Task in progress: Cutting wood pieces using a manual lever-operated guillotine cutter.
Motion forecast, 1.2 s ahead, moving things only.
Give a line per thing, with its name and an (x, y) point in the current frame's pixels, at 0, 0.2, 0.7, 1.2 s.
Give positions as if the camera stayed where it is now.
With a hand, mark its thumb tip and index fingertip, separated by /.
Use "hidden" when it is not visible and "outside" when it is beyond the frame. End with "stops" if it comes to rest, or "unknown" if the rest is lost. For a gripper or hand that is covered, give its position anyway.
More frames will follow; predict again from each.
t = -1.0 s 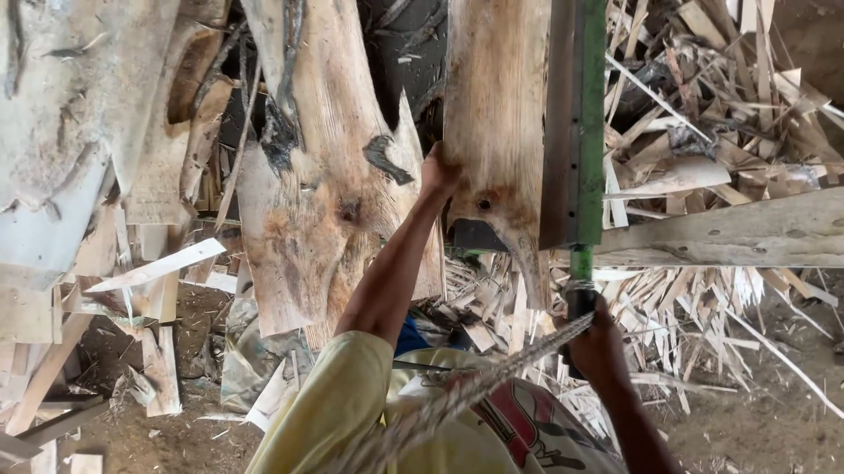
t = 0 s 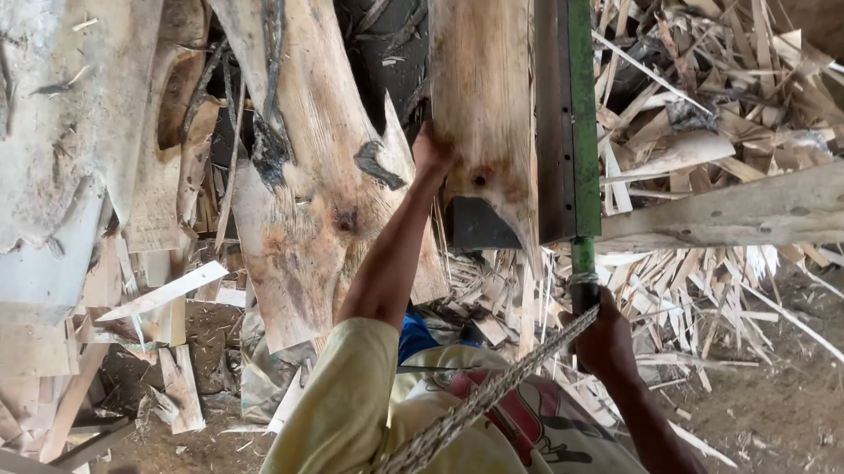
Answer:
left hand: (448, 139)/(439, 125) (454, 127)/(441, 110) (456, 118)/(443, 101) (441, 142)/(432, 127)

